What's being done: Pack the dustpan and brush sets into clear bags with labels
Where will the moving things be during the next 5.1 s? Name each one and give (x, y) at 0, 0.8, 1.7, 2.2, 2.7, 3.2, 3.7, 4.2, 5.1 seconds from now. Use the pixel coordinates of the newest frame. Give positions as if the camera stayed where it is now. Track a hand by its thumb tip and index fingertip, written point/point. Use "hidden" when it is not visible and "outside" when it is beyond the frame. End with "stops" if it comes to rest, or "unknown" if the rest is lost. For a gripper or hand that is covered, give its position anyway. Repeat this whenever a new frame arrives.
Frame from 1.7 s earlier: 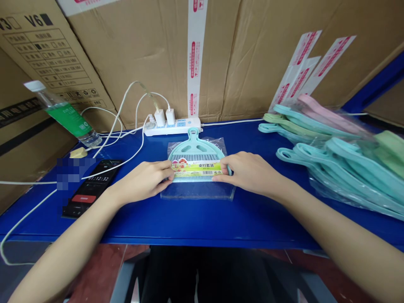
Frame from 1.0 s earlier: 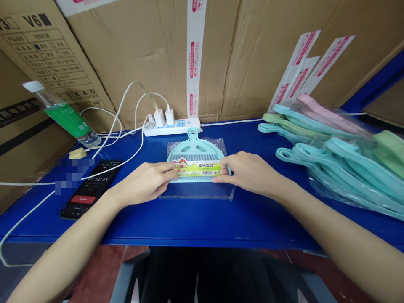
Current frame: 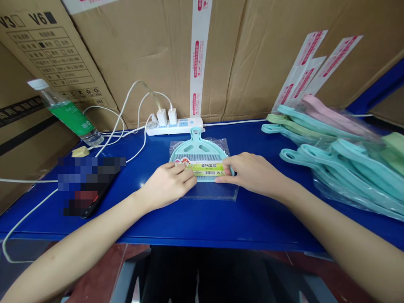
left hand: (191, 178)/(187, 181) (177, 182)/(182, 189) (172, 185)/(178, 193) (178, 186)/(188, 184) (182, 201)/(188, 186) (173, 189)/(188, 186) (180, 180)/(182, 185) (180, 173)/(182, 178) (179, 179)/(181, 187)
right hand: (217, 178)/(231, 179) (218, 180)/(232, 179) (219, 182)/(231, 182) (220, 183)/(230, 181) (220, 183)/(229, 181) (219, 183)/(229, 181) (219, 185)/(231, 182) (219, 185)/(231, 182) (226, 193)/(235, 189)

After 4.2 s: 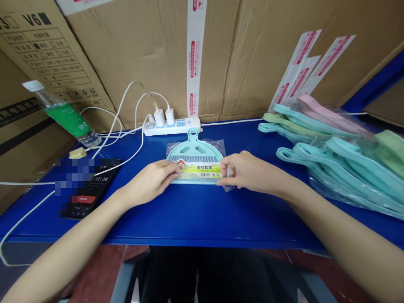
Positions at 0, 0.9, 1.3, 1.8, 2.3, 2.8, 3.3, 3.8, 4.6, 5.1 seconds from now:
left hand: (177, 173)/(180, 178) (176, 179)/(178, 188) (177, 184)/(179, 192) (177, 181)/(179, 185) (173, 180)/(166, 183) (176, 178)/(172, 183) (170, 180)/(170, 183) (162, 178)/(168, 182) (170, 178)/(189, 181) (166, 180)/(189, 182)
right hand: (217, 185)/(228, 181) (223, 192)/(232, 188) (226, 195)/(233, 192) (217, 196)/(234, 192) (222, 184)/(237, 188) (224, 180)/(232, 186) (224, 181)/(230, 181) (227, 181)/(228, 176) (229, 181)/(224, 177) (223, 167)/(221, 173)

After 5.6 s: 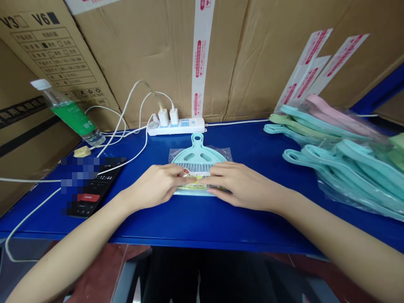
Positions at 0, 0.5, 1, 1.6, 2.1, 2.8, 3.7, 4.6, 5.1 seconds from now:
left hand: (175, 181)/(194, 183) (174, 181)/(189, 183) (181, 176)/(182, 178) (189, 182)/(191, 182) (182, 179)/(179, 180) (166, 178)/(163, 183) (173, 175)/(170, 179) (179, 169)/(171, 175) (186, 191)/(189, 191)
right hand: (207, 189)/(203, 190) (210, 187)/(207, 190) (210, 185)/(205, 190) (210, 184)/(208, 192) (221, 187)/(216, 191) (230, 185)/(235, 196) (222, 175)/(239, 185) (218, 176)/(223, 186) (210, 187)/(204, 186)

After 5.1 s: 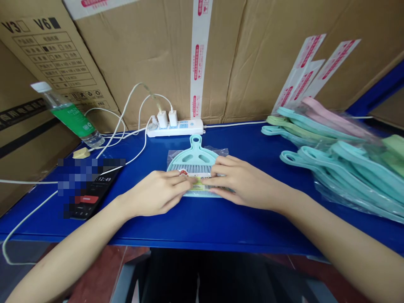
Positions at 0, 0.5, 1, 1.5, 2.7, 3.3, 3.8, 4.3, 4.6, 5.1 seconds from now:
left hand: (184, 192)/(188, 193) (174, 189)/(190, 189) (154, 181)/(166, 190) (161, 179)/(167, 189) (173, 166)/(163, 171) (178, 174)/(172, 176) (182, 187)/(184, 188) (180, 187)/(185, 188) stops
right hand: (209, 188)/(202, 187) (205, 190)/(199, 189) (205, 193)/(198, 188) (207, 190)/(198, 186) (216, 171)/(219, 179) (217, 175)/(233, 187) (215, 175)/(232, 187) (216, 175)/(235, 187) (217, 174)/(232, 187) (219, 171)/(236, 183)

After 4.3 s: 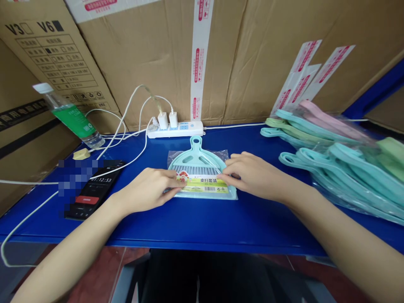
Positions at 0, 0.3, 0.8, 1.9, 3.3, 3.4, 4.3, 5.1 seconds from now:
left hand: (180, 188)/(186, 189) (180, 188)/(185, 189) (178, 187)/(183, 188) (180, 184)/(181, 187) (165, 162)/(166, 165) (161, 162)/(168, 162) (157, 167)/(156, 173) (150, 174)/(153, 175)
right hand: (216, 176)/(235, 188) (217, 175)/(232, 188) (219, 172)/(236, 184) (220, 161)/(242, 171) (223, 160)/(243, 169) (223, 161)/(243, 169) (227, 161)/(241, 173) (235, 161)/(239, 172)

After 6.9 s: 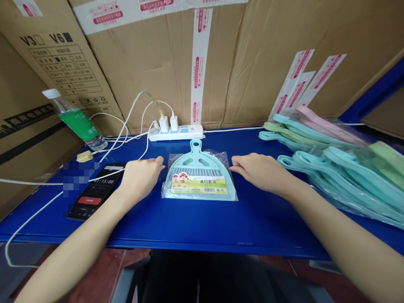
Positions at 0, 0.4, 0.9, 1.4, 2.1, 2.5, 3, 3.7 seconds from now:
left hand: (160, 167)/(155, 170) (159, 166)/(157, 168) (163, 166)/(155, 170) (158, 173)/(165, 171) (160, 175)/(166, 173) (160, 176)/(167, 174) (161, 175)/(168, 174) (164, 168)/(161, 168)
right hand: (233, 165)/(236, 172) (233, 157)/(235, 162) (229, 158)/(233, 166) (226, 165)/(228, 171) (224, 164)/(224, 170) (226, 165)/(226, 171) (229, 163)/(231, 170) (226, 161)/(235, 169)

